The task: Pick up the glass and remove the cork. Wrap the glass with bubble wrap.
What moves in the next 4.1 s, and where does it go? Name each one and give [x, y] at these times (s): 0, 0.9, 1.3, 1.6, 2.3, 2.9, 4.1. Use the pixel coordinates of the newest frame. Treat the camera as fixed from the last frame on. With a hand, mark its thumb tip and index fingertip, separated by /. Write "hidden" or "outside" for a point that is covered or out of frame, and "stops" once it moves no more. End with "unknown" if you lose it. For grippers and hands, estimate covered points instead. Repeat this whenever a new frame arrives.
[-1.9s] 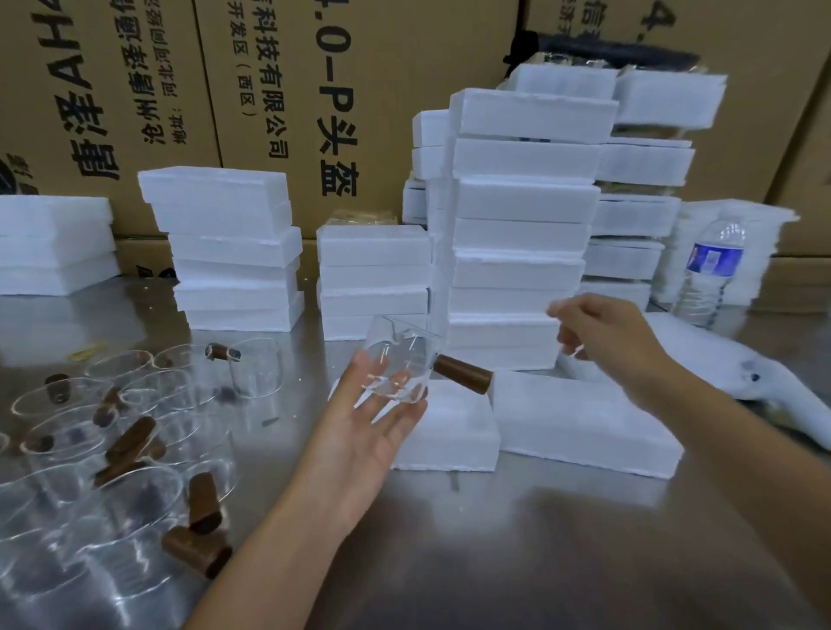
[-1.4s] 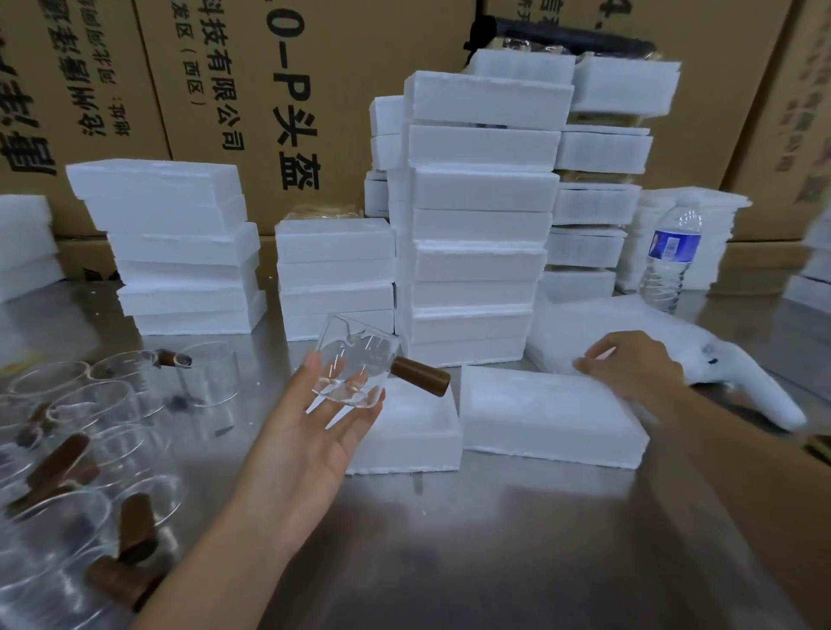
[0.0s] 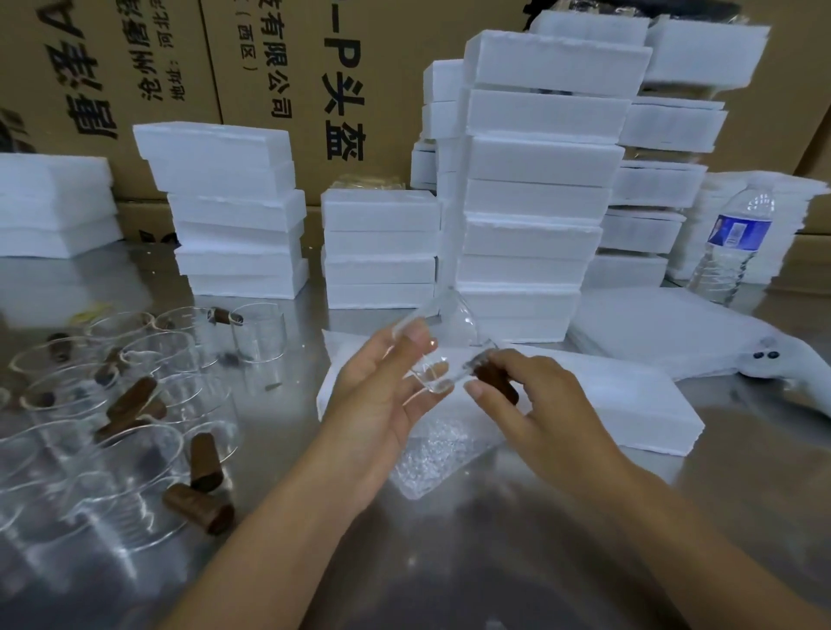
glass cup with wooden handle: [448, 348] [509, 322] [512, 320] [526, 308] [503, 323] [485, 344] [470, 362]
bubble wrap bag: [422, 422] [398, 399] [393, 411] [386, 400] [378, 382] [367, 388] [368, 391]
left hand: [423, 333]/[434, 315] [435, 381]/[419, 398] [472, 403]/[459, 393] [439, 390]/[439, 407] [402, 347]/[403, 365] [466, 370]/[439, 362] [447, 354]/[448, 356]
right hand: [466, 386]/[460, 364] [534, 343]/[533, 352] [538, 343]/[536, 356] [548, 331]/[540, 347] [530, 343]/[518, 356] [513, 361]/[512, 375] [499, 373]/[482, 397]

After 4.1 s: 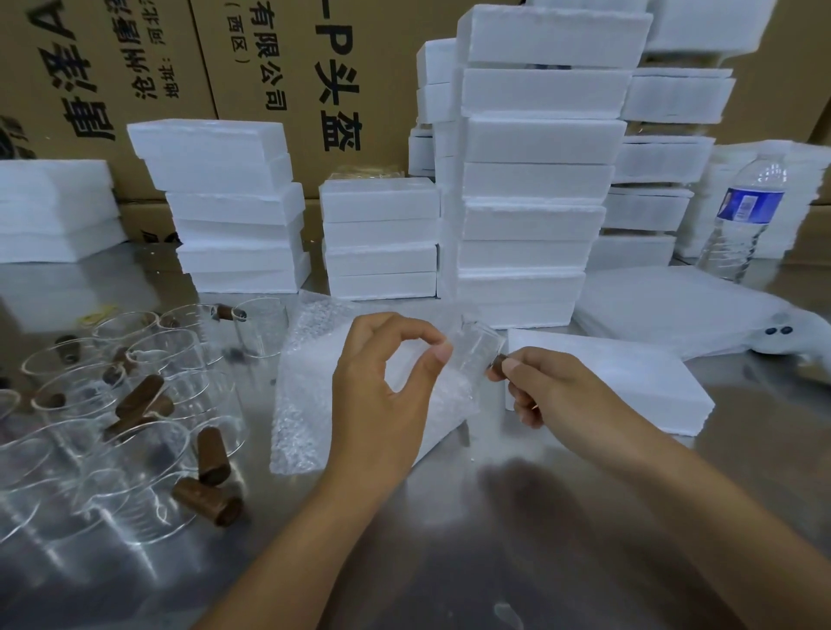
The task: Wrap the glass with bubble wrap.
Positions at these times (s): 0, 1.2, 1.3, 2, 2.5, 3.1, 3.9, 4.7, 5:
glass cup with wooden handle: [473, 348] [441, 329] [436, 325] [438, 325] [440, 326] [417, 325] [420, 331] [498, 376] [487, 387]
bubble wrap bag: [366, 381] [438, 309] [437, 304] [467, 335] [489, 359] [467, 331] [470, 308] [554, 326] [535, 333]
left hand: [448, 341]/[448, 342] [539, 395]/[547, 398] [547, 402]/[555, 402] [472, 322]/[410, 263] [446, 318]/[424, 319] [393, 311]/[427, 307] [416, 308]/[434, 289] [545, 438]/[495, 331] [526, 413]/[490, 354]
right hand: [502, 359]/[486, 383] [476, 384]/[481, 380] [472, 389]/[455, 367] unknown

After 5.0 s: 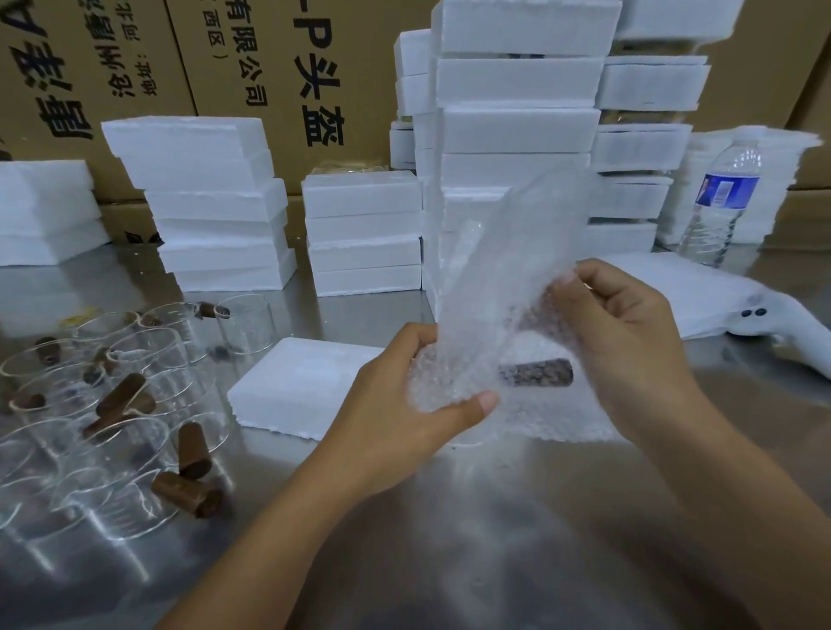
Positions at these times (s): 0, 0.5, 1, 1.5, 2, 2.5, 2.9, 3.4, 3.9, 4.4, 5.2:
glass cup with wooden handle: [461, 373] [421, 338] [430, 344] [454, 361] [453, 367] [479, 385] [469, 383] [455, 375] [451, 382] [429, 354] [538, 306]
bubble wrap bag: [506, 318] [462, 277] [468, 299] [486, 316] [478, 322] [486, 350] [478, 365] [458, 372] [453, 377] [439, 351] [542, 303]
left hand: [497, 396]/[465, 341] [446, 337]/[403, 295] [432, 317]/[422, 295] [452, 340]/[450, 309] [470, 349]/[459, 310] [536, 436]/[500, 340] [512, 405]/[486, 349] [516, 413]/[454, 311] [508, 411]/[469, 351] [471, 364]/[431, 328] [518, 384]/[435, 268]
right hand: [549, 268]/[531, 288] [492, 330]/[476, 328] [478, 329]/[467, 352] [503, 310]/[512, 312] [494, 327]/[452, 341] [498, 347]/[511, 387] [506, 310]/[477, 304] [504, 325]/[460, 363] [492, 327]/[473, 356] [501, 315]/[484, 323] [607, 268]/[594, 270]

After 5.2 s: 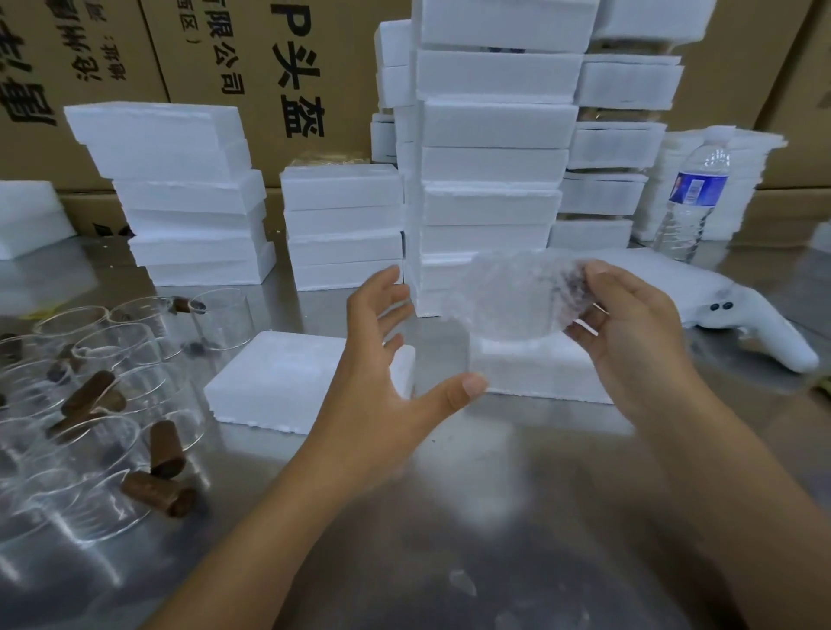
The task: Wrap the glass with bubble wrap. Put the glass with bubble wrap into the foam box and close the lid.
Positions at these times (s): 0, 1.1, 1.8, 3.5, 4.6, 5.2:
glass cup with wooden handle: [515, 299] [490, 338] [492, 341] hidden hidden hidden
bubble wrap bag: [519, 296] [494, 336] [494, 339] hidden hidden hidden
white foam box lid: [305, 383] [305, 383] [305, 383] [436, 321] [457, 347] [455, 352]
white foam box base: [552, 364] [552, 364] [552, 364] [552, 364] [449, 417] [450, 419]
left hand: [495, 376]/[413, 261] [495, 388]/[478, 336] [452, 362]/[433, 314] [345, 319]/[357, 295] [367, 332]/[365, 305] [361, 332]/[367, 297]
right hand: [583, 262]/[571, 264] [531, 331]/[535, 324] [554, 308]/[568, 306] [543, 279]/[522, 297] [537, 305]/[514, 324] [527, 309]/[505, 310]

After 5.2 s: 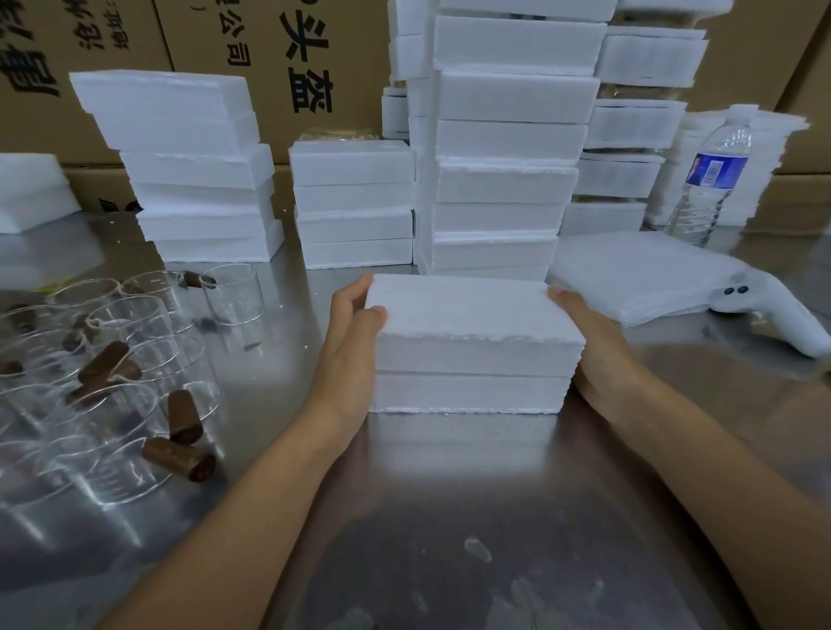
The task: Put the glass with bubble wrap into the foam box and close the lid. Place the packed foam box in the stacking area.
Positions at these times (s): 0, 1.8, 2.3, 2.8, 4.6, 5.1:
white foam box lid: [474, 325] [473, 303] [333, 159] hidden [350, 90] [350, 90]
white foam box base: [469, 390] [472, 371] [347, 195] hidden [353, 130] [353, 130]
left hand: [375, 307]/[381, 272] [398, 302]/[371, 251] [262, 136]/[276, 150] unknown
right hand: [542, 287]/[520, 288] [562, 271]/[530, 275] [521, 308]/[484, 312] unknown

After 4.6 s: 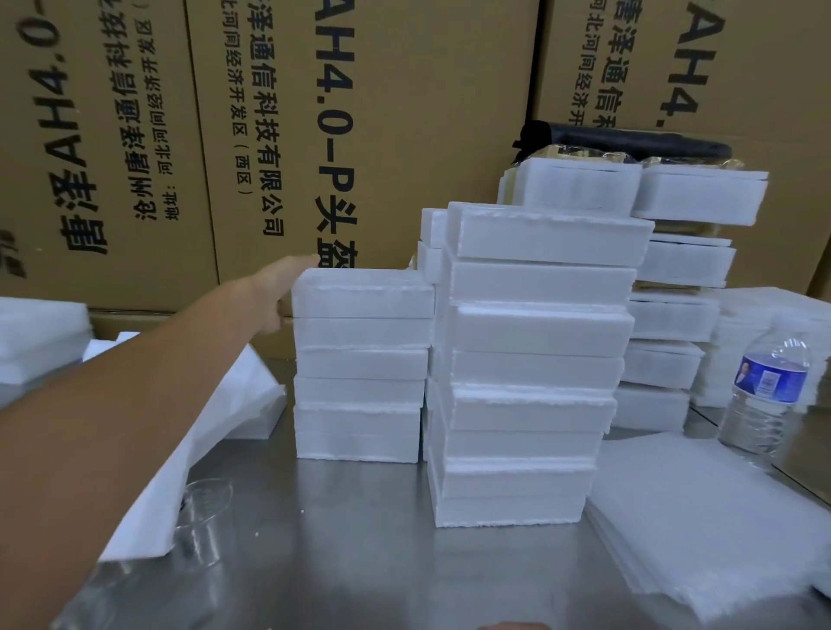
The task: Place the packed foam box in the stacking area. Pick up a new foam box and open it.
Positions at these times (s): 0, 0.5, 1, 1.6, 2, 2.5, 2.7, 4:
white two-piece foam box: [149, 500] [149, 500] [133, 456] [121, 422] [22, 286] outside outside outside

